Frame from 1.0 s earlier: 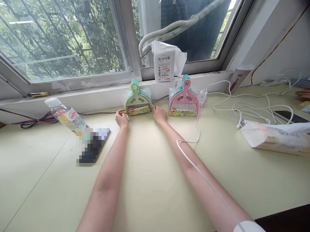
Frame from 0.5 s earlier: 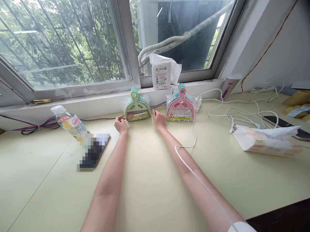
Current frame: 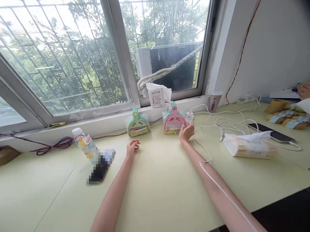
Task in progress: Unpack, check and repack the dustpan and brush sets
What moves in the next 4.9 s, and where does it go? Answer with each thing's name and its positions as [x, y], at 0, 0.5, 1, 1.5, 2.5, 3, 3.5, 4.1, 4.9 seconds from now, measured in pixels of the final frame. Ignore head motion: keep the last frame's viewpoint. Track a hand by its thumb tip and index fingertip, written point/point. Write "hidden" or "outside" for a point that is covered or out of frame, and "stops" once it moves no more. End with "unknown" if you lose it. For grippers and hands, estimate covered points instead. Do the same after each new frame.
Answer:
pink dustpan: [174, 122] [174, 122] [171, 125] [151, 149] [142, 145] stops
pink hand brush: [174, 120] [174, 120] [171, 123] [150, 147] [140, 143] stops
yellow-green paper label: [172, 130] [172, 130] [172, 134] [153, 160] [144, 154] stops
clear plastic bag: [174, 121] [174, 121] [171, 123] [150, 148] [140, 144] stops
teal dustpan and brush set: [173, 104] [173, 104] [173, 104] [173, 104] [167, 134] [170, 128] [174, 129] [179, 128] [190, 133]
left hand: [137, 142]/[138, 141] [143, 155]/[145, 155] [145, 154]/[146, 153] [143, 149]/[145, 146] [134, 148]/[134, 142] stops
right hand: [184, 126]/[188, 123] [185, 132]/[189, 128] [183, 130]/[182, 129] [164, 148]/[164, 148] [178, 136]/[177, 132] [175, 132]/[182, 125] [177, 133]/[191, 130] [185, 133]/[193, 127] [183, 137]/[180, 129]

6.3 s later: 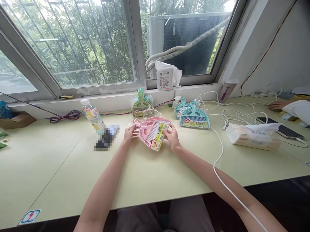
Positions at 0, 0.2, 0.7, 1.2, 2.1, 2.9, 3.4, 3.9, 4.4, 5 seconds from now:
pink dustpan: [153, 132] [154, 134] [153, 137] [156, 134] [158, 130] [155, 135] [161, 139] [165, 147] stops
pink hand brush: [151, 131] [151, 133] [151, 137] [155, 133] [157, 128] [155, 134] [161, 139] [164, 145] stops
yellow-green paper label: [158, 137] [161, 138] [161, 140] [162, 137] [164, 133] [177, 140] [190, 147] stops
clear plastic bag: [149, 129] [149, 129] [146, 133] [130, 133] [120, 133] stops
left hand: [137, 124]/[138, 127] [132, 122]/[133, 122] [138, 126]/[135, 126] [123, 129]/[119, 126] [150, 130]/[151, 132] [147, 128]/[150, 133] [156, 133]/[158, 134] [159, 134]/[162, 136] [156, 134]/[160, 136] [157, 133]/[162, 132]
right hand: [161, 129]/[166, 125] [160, 130]/[164, 125] [160, 131]/[162, 125] [164, 128]/[166, 124] [170, 125]/[170, 125] [166, 129]/[162, 124] [160, 131]/[161, 131] [166, 129]/[165, 135] [161, 133]/[164, 137] [165, 129]/[165, 136]

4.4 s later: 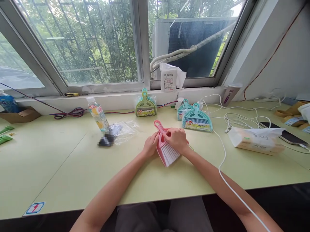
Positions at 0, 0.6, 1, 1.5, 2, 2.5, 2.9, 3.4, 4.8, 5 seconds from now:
pink dustpan: [166, 146] [167, 146] [163, 146] [165, 145] [150, 148] [144, 148] stops
pink hand brush: [166, 145] [166, 144] [166, 143] [179, 139] [174, 144] [169, 147] [169, 147] [172, 145] [169, 147] [170, 147]
left hand: [158, 134]/[163, 136] [160, 133]/[164, 132] [160, 132]/[163, 133] [157, 133]/[160, 133] [148, 136]/[148, 138] [144, 134]/[141, 139] [141, 132]/[142, 134] [138, 130]/[139, 132] [143, 134]/[141, 135] [144, 134]/[142, 136]
right hand: [163, 133]/[166, 137] [168, 129]/[167, 137] stops

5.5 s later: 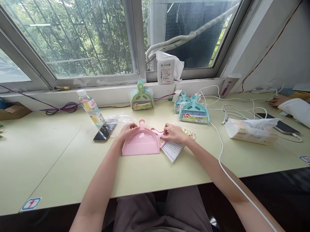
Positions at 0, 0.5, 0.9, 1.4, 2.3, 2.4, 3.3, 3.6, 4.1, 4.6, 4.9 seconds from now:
pink dustpan: [141, 141] [141, 140] [141, 141] [143, 139] [166, 142] [166, 142] [168, 142] [170, 141] [171, 139] stops
pink hand brush: [169, 144] [169, 142] [169, 141] [163, 139] [166, 141] [167, 141] [169, 142] [170, 141] [172, 139] stops
left hand: [140, 128]/[138, 129] [140, 127]/[138, 129] [139, 127]/[138, 129] [139, 126]/[138, 129] [156, 132]/[153, 138] [155, 131]/[152, 134] [153, 134]/[154, 133] stops
right hand: [162, 137]/[166, 136] [163, 131]/[162, 130] [165, 130]/[165, 130] [162, 128]/[161, 127] [163, 130]/[160, 129] [162, 130]/[160, 129] [160, 137]/[160, 135] [161, 135]/[161, 135] stops

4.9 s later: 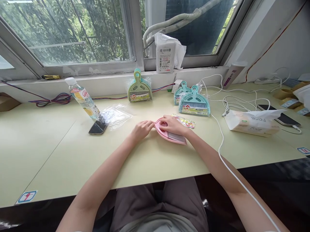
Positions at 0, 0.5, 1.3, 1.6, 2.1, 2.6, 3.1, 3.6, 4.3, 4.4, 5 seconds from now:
pink dustpan: [170, 131] [170, 131] [170, 132] [166, 131] [161, 122] [147, 115] [148, 117] [148, 117] [150, 117] [153, 119] [155, 121]
pink hand brush: [170, 131] [170, 131] [170, 132] [167, 131] [160, 120] [145, 113] [147, 115] [147, 115] [149, 115] [152, 117] [154, 118]
yellow-green paper label: [186, 122] [186, 122] [186, 122] [186, 122] [186, 122] [181, 127] [183, 130] [181, 131] [160, 127] stops
left hand: [151, 126]/[153, 127] [150, 126]/[153, 127] [150, 126]/[153, 127] [150, 121]/[152, 119] [158, 123]/[158, 114] [141, 115]/[141, 111] [144, 116]/[142, 112] [145, 116]/[143, 112] [148, 117]/[148, 112] [151, 120]/[151, 113] [153, 121]/[154, 115]
right hand: [160, 126]/[160, 127] [160, 126]/[161, 128] [160, 127]/[160, 128] [159, 124]/[159, 125] [166, 110]/[165, 113] [171, 121]/[166, 117] [173, 125]/[171, 121] [173, 126]/[172, 121] [162, 118]/[165, 118] stops

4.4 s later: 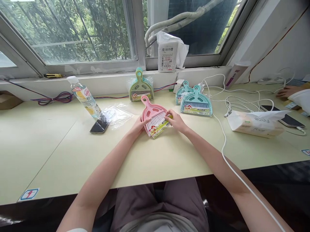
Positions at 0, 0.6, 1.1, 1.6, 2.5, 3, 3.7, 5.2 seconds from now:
pink dustpan: [154, 119] [157, 120] [156, 119] [154, 113] [160, 111] [156, 116] [155, 118] [153, 119]
pink hand brush: [153, 116] [156, 118] [155, 116] [152, 111] [158, 109] [153, 114] [153, 117] [151, 118]
yellow-green paper label: [160, 126] [163, 126] [158, 126] [158, 119] [165, 116] [161, 119] [160, 120] [157, 121]
clear plastic bag: [118, 115] [118, 115] [118, 115] [118, 115] [118, 115] [118, 118] [124, 113] [133, 113]
left hand: [153, 119]/[153, 113] [155, 120]/[156, 114] [155, 121]/[156, 114] [153, 122]/[150, 111] [136, 113]/[137, 110] [131, 119]/[130, 121] [129, 120]/[132, 117] [141, 114]/[142, 112]
right hand: [163, 116]/[166, 116] [165, 116]/[168, 116] [165, 117]/[168, 118] [171, 110]/[175, 110] [165, 116]/[167, 113] [161, 119]/[163, 115] [162, 120]/[162, 116] [158, 121]/[159, 116]

